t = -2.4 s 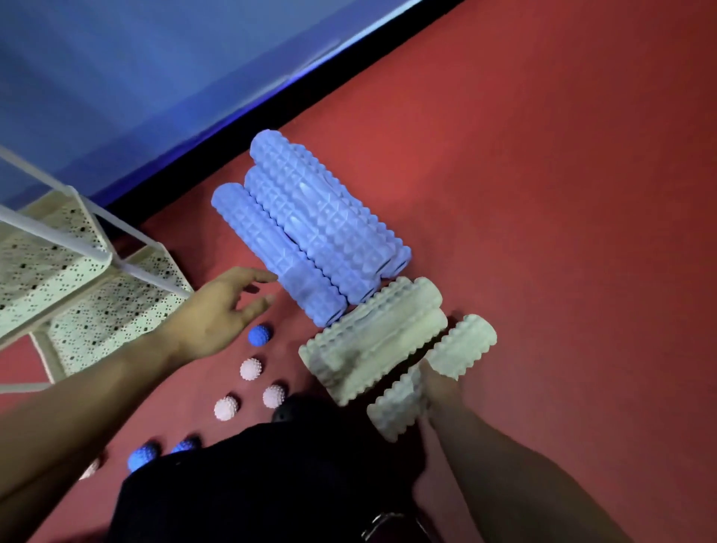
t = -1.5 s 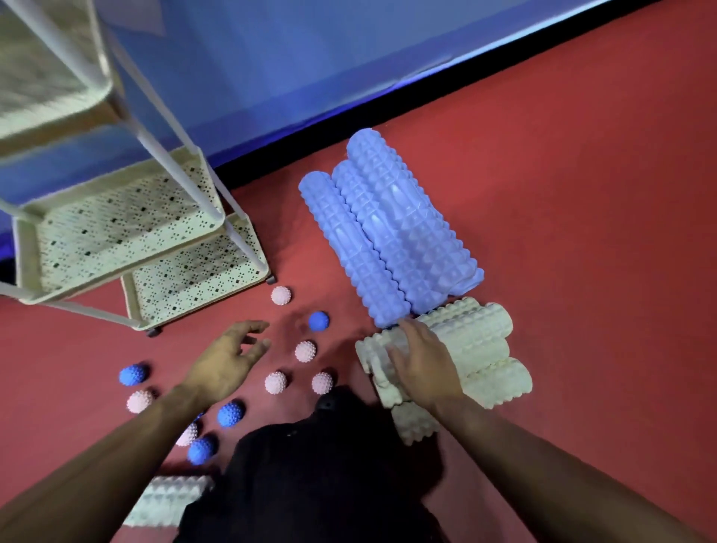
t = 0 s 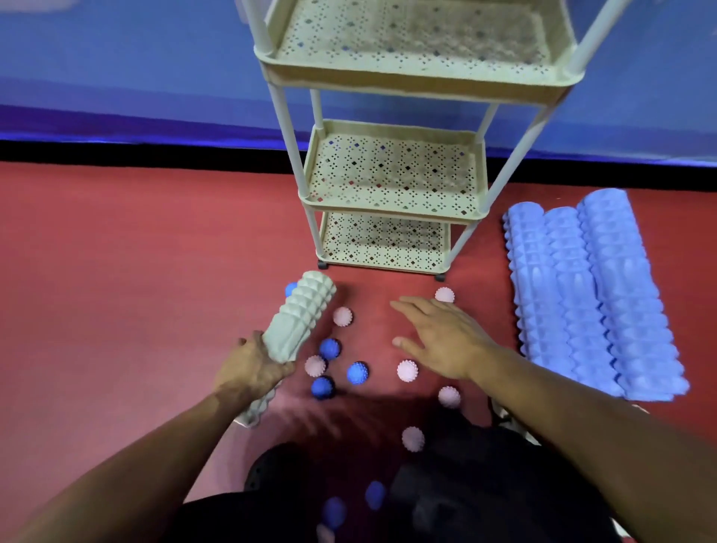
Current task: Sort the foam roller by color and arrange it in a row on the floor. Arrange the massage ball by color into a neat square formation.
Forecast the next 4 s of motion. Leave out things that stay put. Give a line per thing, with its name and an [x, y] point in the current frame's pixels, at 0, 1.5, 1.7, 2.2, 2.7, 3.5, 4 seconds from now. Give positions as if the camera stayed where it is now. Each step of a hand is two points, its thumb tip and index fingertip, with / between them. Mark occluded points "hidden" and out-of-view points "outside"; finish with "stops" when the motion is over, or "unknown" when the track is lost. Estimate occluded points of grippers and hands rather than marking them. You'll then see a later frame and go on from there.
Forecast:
white foam roller: [286, 341] [613, 492] [593, 489] [581, 481] [584, 460] stops
left hand: [294, 367]/[268, 351] [526, 341]/[526, 315] [510, 340]/[509, 315] [503, 344]/[498, 319] [483, 323]/[470, 287] [356, 412]/[332, 323] [307, 296]/[291, 271]
right hand: [394, 336]/[392, 296] [637, 473]/[622, 492] [615, 472]/[625, 505] [628, 485]/[618, 500] [652, 424]/[635, 422] [548, 419]/[547, 322] [499, 311]/[499, 282]

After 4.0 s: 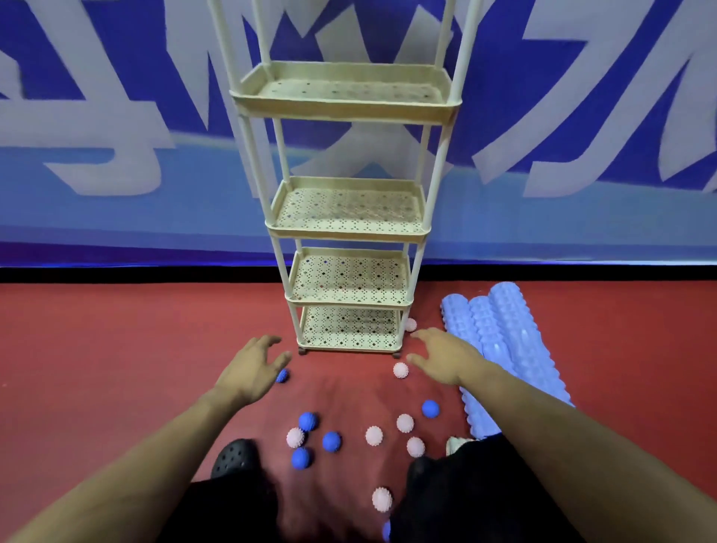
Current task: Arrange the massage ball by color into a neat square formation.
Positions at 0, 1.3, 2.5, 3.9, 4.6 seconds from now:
blue spiky massage ball: [281, 375] [280, 374] [328, 394] [321, 411] [321, 411]
pink spiky massage ball: [410, 325] [417, 340] [343, 388] [335, 370] [329, 395]
pink spiky massage ball: [401, 369] [401, 369] [354, 409] stops
left hand: [289, 355]/[279, 341] [285, 382]/[275, 372] [326, 396]/[323, 375] [309, 412]/[309, 393] [300, 438]/[298, 412]
right hand: [409, 356]/[412, 340] [409, 347]/[415, 338] [341, 400]/[341, 380] [333, 381]/[330, 366] [335, 404]/[336, 386]

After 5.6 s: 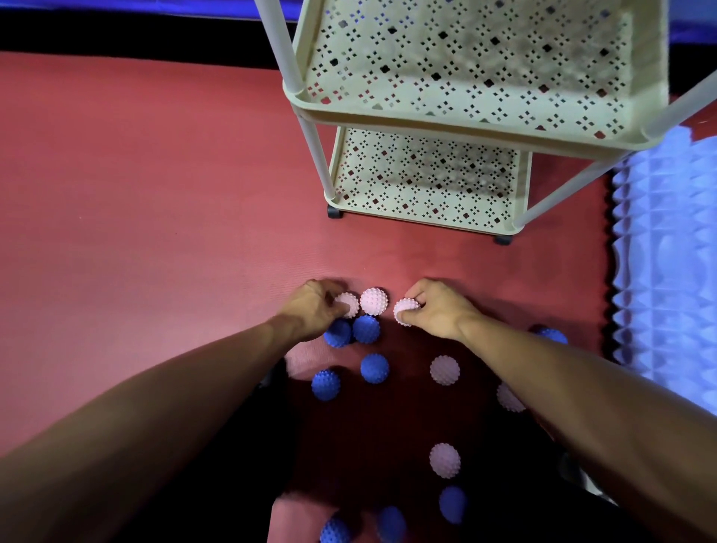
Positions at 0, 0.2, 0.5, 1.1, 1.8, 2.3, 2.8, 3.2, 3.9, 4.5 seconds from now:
pink spiky massage ball: [407, 311] [395, 316] [395, 319] [402, 321] stops
blue spiky massage ball: [325, 384] [325, 384] [325, 384] [334, 364] [354, 354] stops
pink spiky massage ball: [445, 369] [445, 369] [445, 369] [414, 348] [399, 340] [413, 349] stops
blue spiky massage ball: [390, 523] [390, 523] [390, 523] [390, 523] [390, 523] [390, 523] [390, 523] [390, 530] [390, 493] [436, 318]
blue spiky massage ball: [335, 531] [335, 531] [335, 531] [335, 531] [335, 531] [335, 531] [335, 531] [337, 531] [344, 499] [342, 290]
pink spiky massage ball: hidden hidden hidden outside outside outside outside outside [317, 456] [316, 329]
left hand: [346, 307]/[346, 290] [340, 310]/[339, 297] [320, 338]/[321, 320] [343, 372]/[324, 373] [355, 367]/[341, 371] [352, 453]/[349, 425] [366, 481]/[359, 451] outside/[329, 501] [346, 537]/[341, 500] [350, 310]/[344, 281]
right hand: [397, 317]/[405, 301] [385, 323]/[395, 307] [396, 330]/[405, 306] [402, 342]/[431, 348] [385, 339]/[409, 312] [394, 352]/[416, 314] [389, 425]/[389, 389] [378, 540]/[386, 495] [383, 520]/[392, 487] [431, 331]/[434, 302]

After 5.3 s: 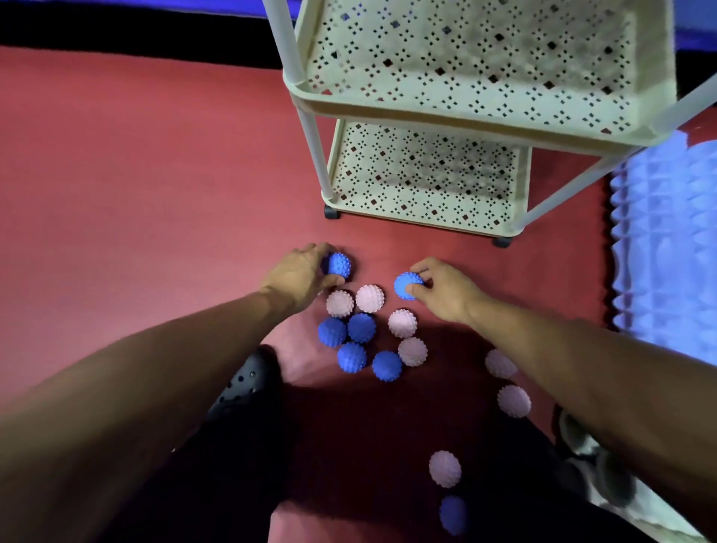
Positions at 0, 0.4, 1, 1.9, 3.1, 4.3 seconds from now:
pink spiky massage ball: [501, 363] [501, 363] [501, 363] [503, 364] [390, 278] [389, 278]
blue spiky massage ball: hidden hidden hidden hidden [409, 272] [428, 327]
blue spiky massage ball: [408, 286] [403, 298] [406, 299] stops
blue spiky massage ball: [338, 265] [358, 281] [360, 283] hidden [359, 284] [359, 284]
left hand: [342, 277]/[334, 252] [357, 290]/[357, 262] [359, 294]/[355, 262] [409, 317]/[403, 282] [349, 298]/[345, 270] [440, 414]/[439, 393]
right hand: [410, 288]/[413, 272] [401, 296]/[405, 287] [406, 298]/[406, 284] [501, 387]/[501, 350] [388, 270]/[395, 266] [488, 390]/[487, 361]

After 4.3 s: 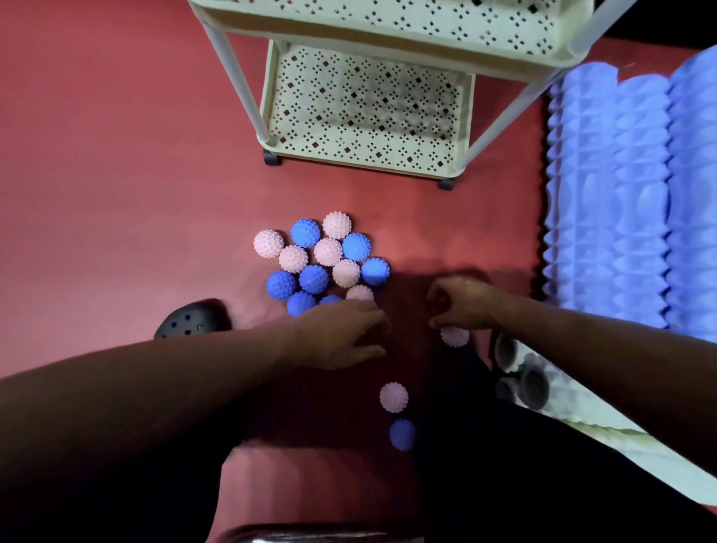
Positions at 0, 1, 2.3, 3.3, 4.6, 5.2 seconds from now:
pink spiky massage ball: [454, 335] [411, 277] [362, 217] stops
pink spiky massage ball: [393, 396] [351, 387] [265, 262] stops
blue spiky massage ball: [402, 434] [402, 434] [402, 434] [402, 434] [381, 242] [384, 242]
left hand: [383, 346]/[383, 329] [353, 386]/[346, 375] [264, 269]/[258, 259] [275, 253]/[262, 241] [282, 235]/[274, 227] [279, 217]/[266, 185]
right hand: [430, 324]/[432, 299] [402, 284]/[408, 277] [357, 210]/[361, 198] [381, 427]/[371, 405] [378, 232]/[384, 231] [410, 216]/[413, 201]

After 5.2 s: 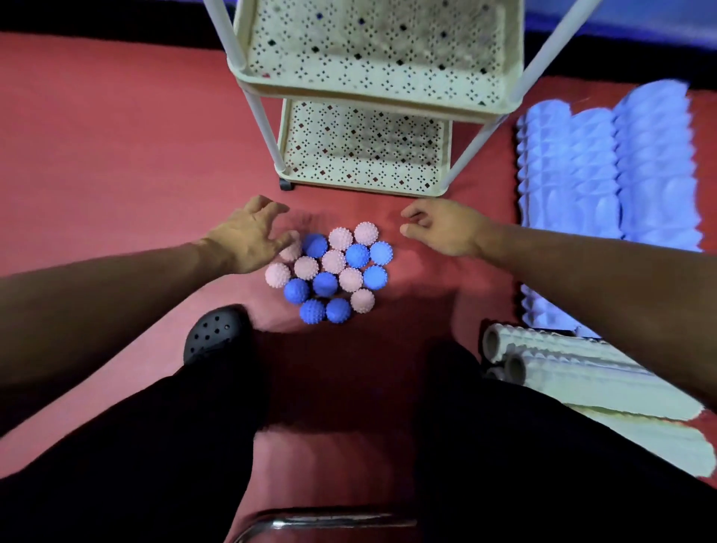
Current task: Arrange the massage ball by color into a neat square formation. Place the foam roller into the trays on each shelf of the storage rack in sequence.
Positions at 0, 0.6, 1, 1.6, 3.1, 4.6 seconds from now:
long blue foam roller: [659, 185] [659, 185] [659, 185] [659, 185] outside [466, 211]
left hand: [297, 233]/[285, 209] [458, 180]/[384, 100] unknown
right hand: [400, 229]/[403, 218] [687, 290]/[661, 208] unknown

